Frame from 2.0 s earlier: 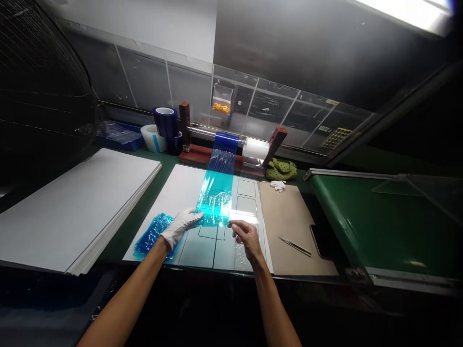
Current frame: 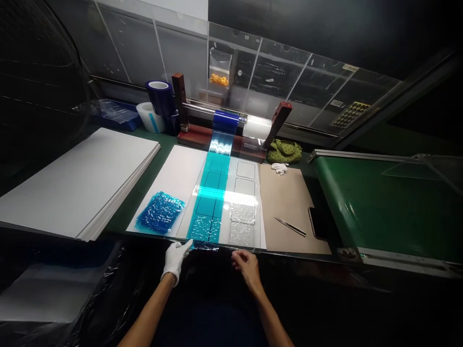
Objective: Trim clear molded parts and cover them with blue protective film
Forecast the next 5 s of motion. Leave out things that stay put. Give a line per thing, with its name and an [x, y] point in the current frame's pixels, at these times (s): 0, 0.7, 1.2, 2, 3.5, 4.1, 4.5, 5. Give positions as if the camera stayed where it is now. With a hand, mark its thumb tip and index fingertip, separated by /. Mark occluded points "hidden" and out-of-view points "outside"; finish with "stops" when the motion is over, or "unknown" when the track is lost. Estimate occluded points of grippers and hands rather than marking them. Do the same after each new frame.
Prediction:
blue protective film strip on roll: [214, 183] [214, 181] [214, 181] [214, 181] [214, 181] [213, 177] [213, 182] [213, 172]
slim metal utility knife: [290, 227] [275, 223] [252, 215] [302, 242] [260, 241] [212, 209] [254, 221] [235, 229]
cut piece of clear film: hidden [243, 234] [241, 235] [248, 239] [158, 206] hidden hidden hidden
left hand: [193, 240]/[181, 248] [224, 227]/[221, 223] [220, 233]/[226, 224] [233, 244]/[237, 235] [192, 202]/[189, 208] [188, 240]/[189, 242] [192, 241]/[192, 245] [187, 240]/[186, 246]
right hand: [235, 251]/[233, 254] [269, 219]/[265, 219] [240, 214]/[238, 218] [288, 237]/[285, 237] [253, 236]/[251, 238] [202, 209]/[203, 214] [245, 218]/[244, 223] [229, 223]/[227, 225]

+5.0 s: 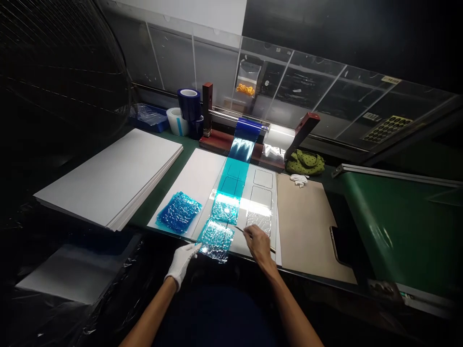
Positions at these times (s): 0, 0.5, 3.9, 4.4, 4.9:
slim metal utility knife: [255, 239] [233, 220] hidden [296, 246] [296, 246]
clear molded plastic panel: hidden hidden outside [410, 186] hidden
clear curly plastic runner: hidden hidden outside [436, 197] hidden
cut piece of blue film: [216, 240] [215, 240] hidden hidden [180, 210]
right hand: [246, 231]/[244, 233] [224, 215]/[223, 220] outside [460, 194]/[425, 194] unknown

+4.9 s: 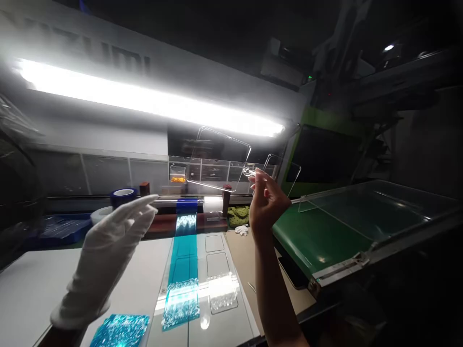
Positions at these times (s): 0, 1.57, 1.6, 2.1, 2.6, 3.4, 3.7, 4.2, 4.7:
clear molded plastic panel: [219, 160] [15, 175] outside [67, 224] outside outside outside outside outside
clear molded plastic panel: [281, 177] [240, 177] [240, 177] [233, 194] [215, 320] [198, 322] [189, 338] [196, 341] outside
clear curly plastic runner: [250, 173] [198, 170] [198, 170] [196, 191] [179, 311] [149, 344] outside outside [182, 334]
right hand: [259, 177]/[255, 171] [184, 213]/[169, 212] [184, 213]/[168, 211] [188, 236]/[178, 239] [185, 324]/[181, 334] outside/[191, 279] outside/[181, 284] outside/[183, 290] outside/[207, 287]

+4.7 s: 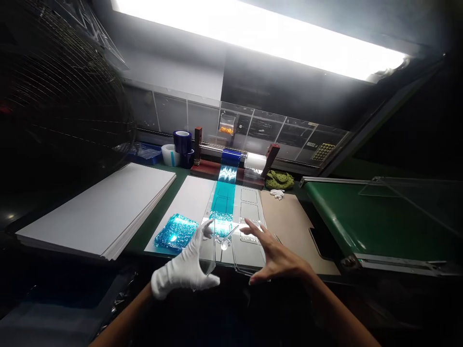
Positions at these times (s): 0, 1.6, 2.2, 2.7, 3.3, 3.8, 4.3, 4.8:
slim metal utility knife: [286, 252] [286, 252] [270, 271] [241, 301] [241, 302] [270, 259] [293, 251] [293, 251]
clear molded plastic panel: [208, 249] [232, 238] [234, 272] [231, 282] [227, 299] [211, 262] [215, 270] [236, 258]
clear molded plastic panel: [247, 251] [275, 214] stops
clear curly plastic runner: [226, 236] [268, 204] [264, 207] stops
left hand: [214, 275]/[210, 216] [232, 233]/[252, 229] [250, 298]/[240, 235] unknown
right hand: [255, 282]/[251, 215] [278, 226]/[279, 223] [272, 254]/[265, 265] outside/[234, 308] outside/[232, 312] [266, 261]/[264, 259] [265, 242]/[267, 225] [235, 274]/[237, 226]

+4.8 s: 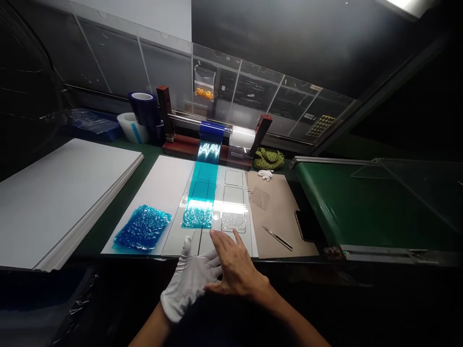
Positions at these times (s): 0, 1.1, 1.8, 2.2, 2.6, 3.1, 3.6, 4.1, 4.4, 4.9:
clear molded plastic panel: [210, 264] [238, 189] [234, 178] stops
clear molded plastic panel: [260, 199] [260, 199] [256, 194] [241, 214] [217, 253] [200, 281] [203, 292] [207, 296] [217, 295] [225, 302]
clear curly plastic runner: [250, 191] hidden [249, 188] [252, 205] [236, 243] [213, 275] [213, 287] [218, 291] [232, 288] [237, 293]
left hand: [189, 239]/[229, 243] [218, 238]/[233, 236] [209, 239]/[225, 233] [238, 250]/[213, 220] [230, 273]/[210, 227] [204, 312]/[208, 265] [207, 322]/[207, 273] [208, 331]/[215, 276] [221, 335]/[230, 280] [227, 341]/[232, 286]
right hand: [204, 291]/[209, 230] [235, 200]/[233, 181] [250, 187]/[251, 183] [254, 199]/[250, 203] [257, 227]/[248, 229] [215, 270]/[213, 277] [224, 273]/[214, 287] [217, 282]/[218, 298] [228, 282]/[231, 301] [242, 283]/[236, 295]

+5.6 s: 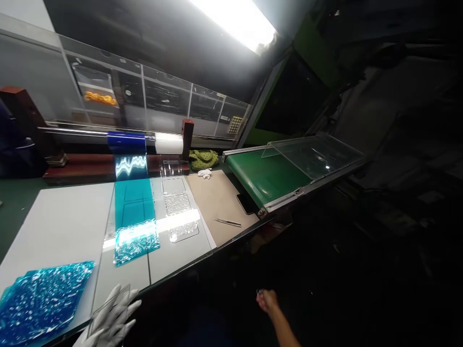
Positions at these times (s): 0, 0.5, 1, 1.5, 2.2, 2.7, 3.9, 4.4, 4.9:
slim metal utility knife: [228, 223] [228, 223] [223, 220] [175, 306] [165, 344] [165, 346] [230, 215] stops
clear molded plastic panel: [112, 310] [116, 310] [119, 310] [142, 343] outside outside [153, 292] [173, 240] [188, 177]
right hand: [259, 272]/[261, 272] [262, 232]/[261, 235] [221, 218]/[219, 218] [160, 342]/[175, 325] outside outside [148, 327]/[160, 261] [174, 258]/[173, 222] [185, 184]/[181, 167]

